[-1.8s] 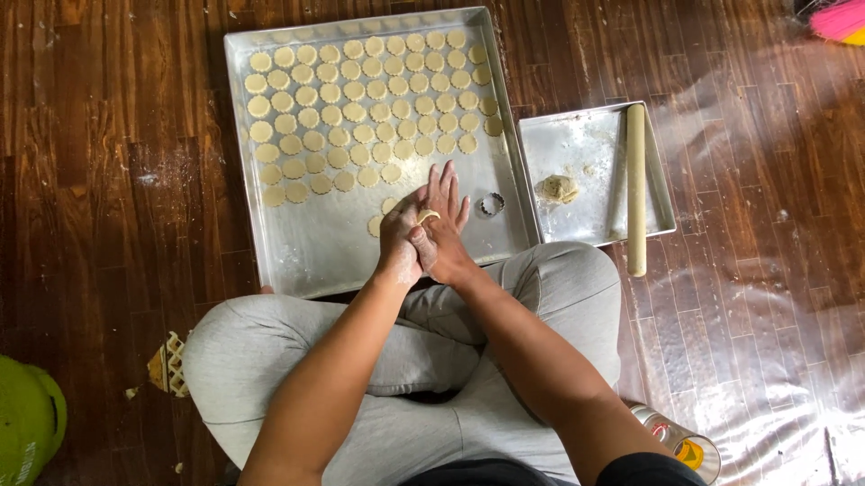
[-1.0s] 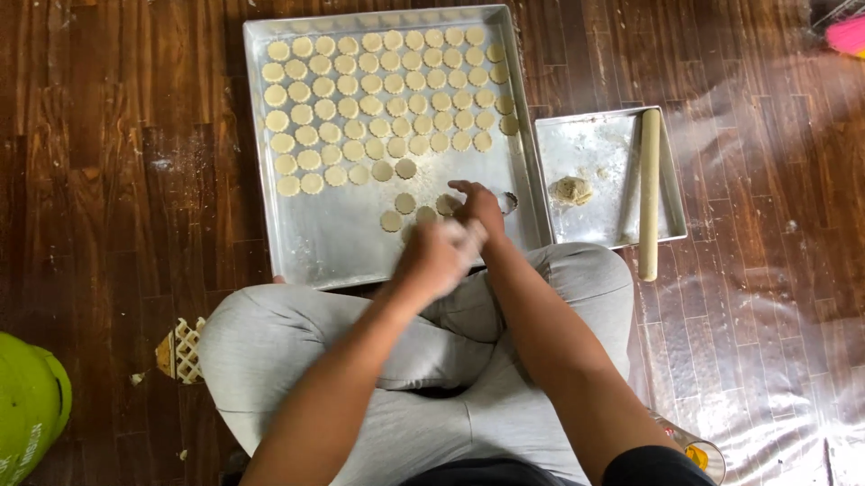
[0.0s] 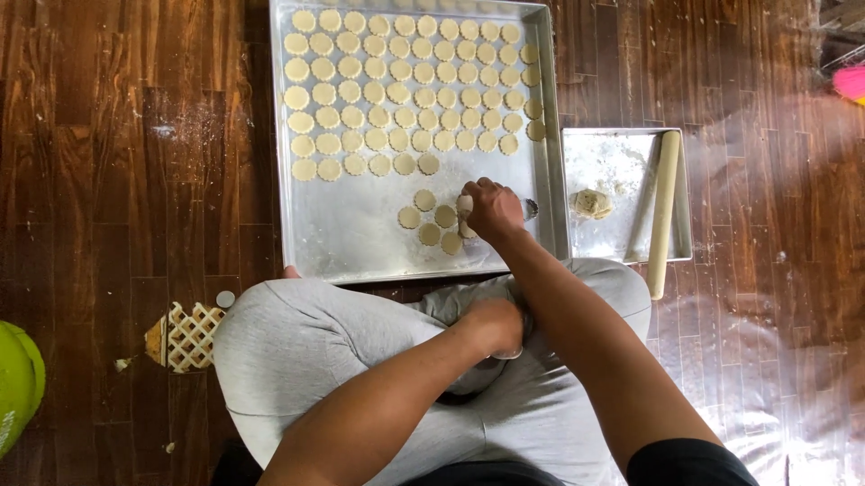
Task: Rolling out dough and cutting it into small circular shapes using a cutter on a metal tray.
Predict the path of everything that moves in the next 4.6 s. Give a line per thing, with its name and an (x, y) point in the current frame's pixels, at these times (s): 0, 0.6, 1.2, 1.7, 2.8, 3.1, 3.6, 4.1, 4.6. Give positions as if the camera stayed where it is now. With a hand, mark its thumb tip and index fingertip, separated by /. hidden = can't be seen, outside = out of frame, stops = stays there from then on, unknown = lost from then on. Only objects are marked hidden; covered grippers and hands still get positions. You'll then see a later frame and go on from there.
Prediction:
fluted dough circle: (465, 205) (467, 206) (460, 148) (452, 157) stops
fluted dough circle: (445, 216) (445, 216) (445, 216) (445, 216) (445, 216) (445, 216) (446, 214) (448, 213) (476, 161)
left hand: (512, 348)/(504, 339) (523, 335)/(504, 327) (523, 345)/(504, 356) (525, 337)/(509, 349) (529, 339)/(510, 350) (528, 335)/(509, 346) (519, 342)/(508, 348) (520, 340)/(502, 353) (516, 347)/(499, 357)
right hand: (470, 213)/(467, 198) (475, 207)/(474, 205) (463, 158)/(464, 153) (455, 174)/(455, 172) (469, 221)/(465, 212) (469, 217)/(459, 207) (456, 213)/(455, 209) (455, 208)/(455, 207) (483, 165)/(480, 158)

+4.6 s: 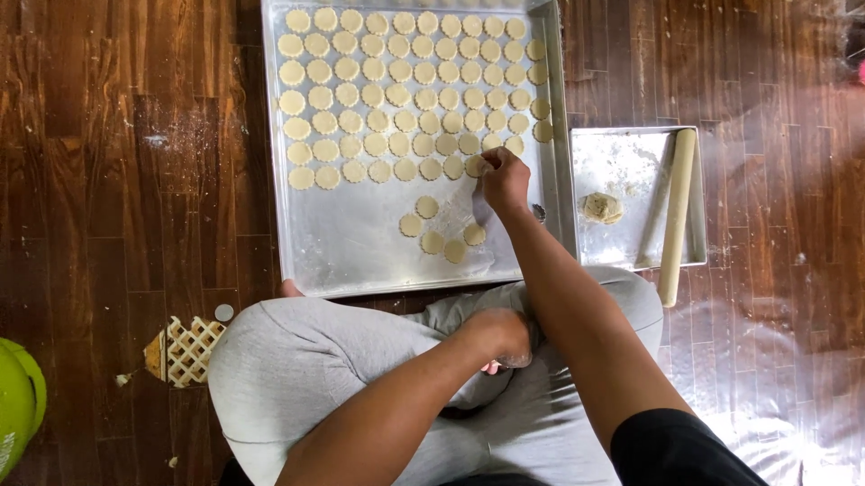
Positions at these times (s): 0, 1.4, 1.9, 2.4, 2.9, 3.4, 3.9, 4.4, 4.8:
fluted dough circle: (427, 207) (497, 160) stops
fluted dough circle: (409, 225) (409, 225) (409, 225) (409, 225) (409, 220) (500, 162) (517, 166) stops
right hand: (483, 168)/(480, 160) (503, 162)/(506, 155) (505, 163)/(518, 150) (419, 220)/(408, 196) (414, 216)/(413, 213) (511, 163)/(502, 153) (527, 162)/(523, 160) stops

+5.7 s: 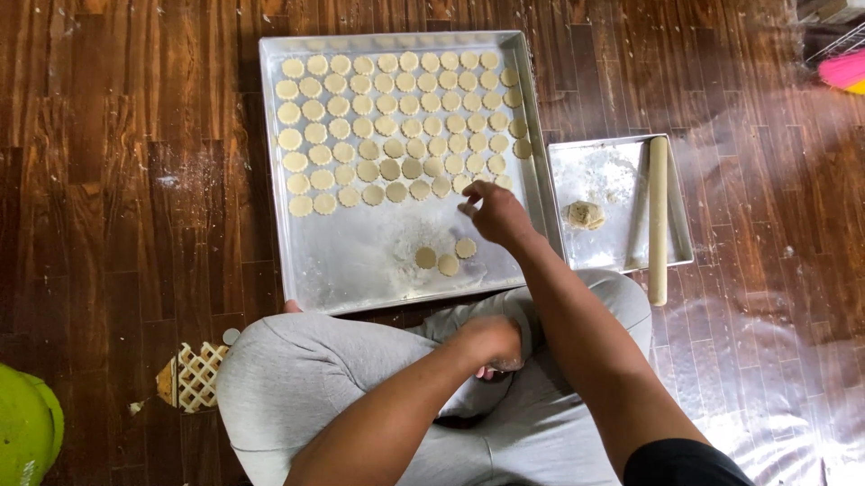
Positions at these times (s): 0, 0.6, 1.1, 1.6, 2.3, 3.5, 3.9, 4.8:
fluted dough circle: (426, 258) (426, 258) (424, 257) (519, 162) stops
left hand: (502, 362)/(491, 374) (492, 362)/(487, 375) (499, 361)/(489, 374) (504, 359)/(492, 374) (506, 356)/(495, 367) (508, 356)/(498, 366) (509, 351)/(501, 362) (528, 360)/(519, 358)
right hand: (464, 210)/(465, 196) (430, 261)/(424, 247) (428, 251)/(423, 248) (525, 166)/(526, 164) (530, 160)/(526, 148) (528, 160)/(523, 160) (455, 235)/(443, 235) (418, 253)/(419, 247)

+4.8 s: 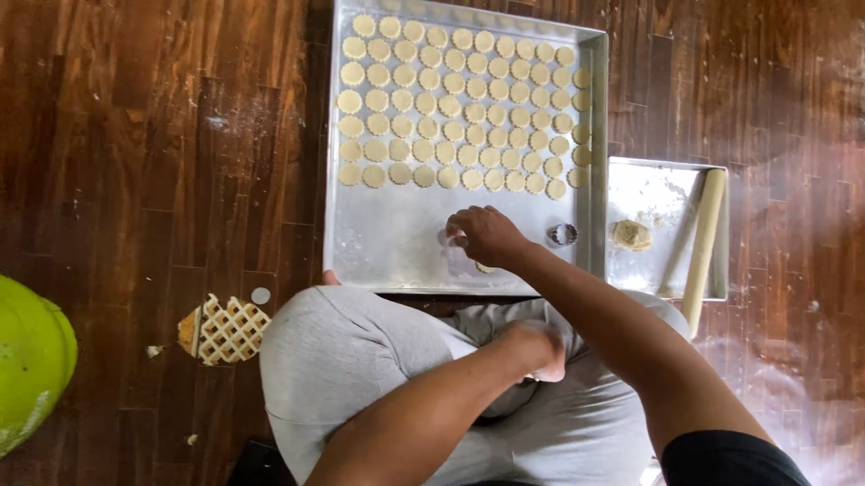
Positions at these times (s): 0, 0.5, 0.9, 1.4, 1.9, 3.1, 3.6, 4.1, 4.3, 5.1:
fluted dough circle: (485, 265) (485, 257) (372, 209) (346, 187) stops
fluted dough circle: (503, 243) (503, 243) (503, 243) (503, 243) hidden (500, 245) (381, 199) (376, 196) (377, 197) (367, 181)
left hand: (545, 378)/(534, 373) (553, 363)/(548, 345) (543, 352)/(539, 351) (529, 346)/(528, 345) (543, 353)/(543, 352) (537, 362)/(526, 364) (526, 348)/(520, 361) (518, 348)/(506, 355) (510, 349)/(496, 354) (521, 370)/(502, 368)
right hand: (454, 245)/(456, 238) (490, 258)/(487, 253) (378, 211)/(378, 206) (354, 192)/(356, 185) (388, 181)/(385, 183) (502, 236)/(503, 231) (388, 199)/(389, 189) (384, 196)/(385, 190) (385, 197)/(386, 193) (462, 221)/(457, 207)

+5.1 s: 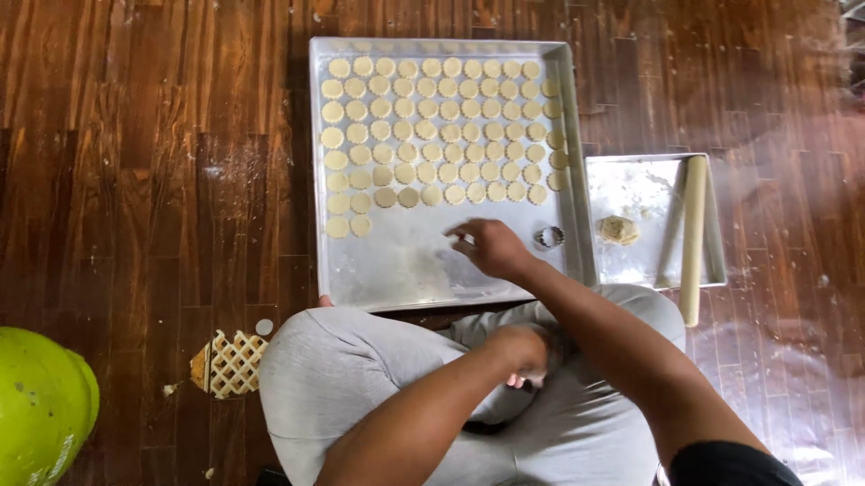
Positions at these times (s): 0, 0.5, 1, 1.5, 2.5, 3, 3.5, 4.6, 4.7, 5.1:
black smartphone: hidden hidden hidden hidden hidden hidden (235, 449) (171, 383) (183, 384) (183, 384)
left hand: (539, 384)/(520, 385) (518, 333)/(512, 328) (534, 244)/(510, 202) (543, 278)/(498, 229) (287, 468)/(230, 453) unknown
right hand: (455, 244)/(449, 232) (523, 259)/(515, 255) (521, 232)/(484, 235) (515, 230)/(501, 245) (510, 256)/(511, 286) (507, 245)/(498, 259) (503, 252)/(495, 263) (505, 243)/(495, 265) (512, 238)/(501, 264) (553, 209)/(497, 229)

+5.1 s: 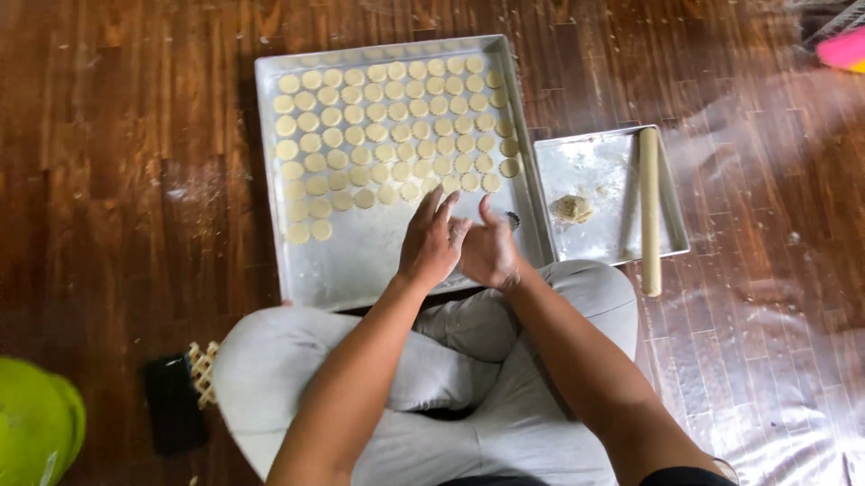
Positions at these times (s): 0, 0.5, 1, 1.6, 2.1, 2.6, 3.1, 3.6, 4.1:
lump of dough: (570, 209) (570, 209) (566, 202) (476, 207) (466, 209) (465, 218) (464, 220) (571, 200) (576, 182)
small piece of dough: hidden hidden hidden hidden hidden hidden (434, 215) (398, 219) (450, 240)
left hand: (461, 223)/(450, 201) (406, 175)/(410, 216) (394, 164)/(404, 173) (478, 217)/(467, 184) (465, 218)/(459, 195) (446, 216)/(457, 207) (432, 198)/(439, 194) (375, 165)/(383, 199) (433, 198)/(451, 202)
right hand: (489, 194)/(443, 220) (468, 205)/(465, 195) (563, 202)/(575, 197) (502, 194)/(478, 199) (471, 201)/(463, 201) (455, 211)/(452, 209) (452, 219)/(451, 213) (581, 184)/(580, 178) (482, 194)/(491, 174)

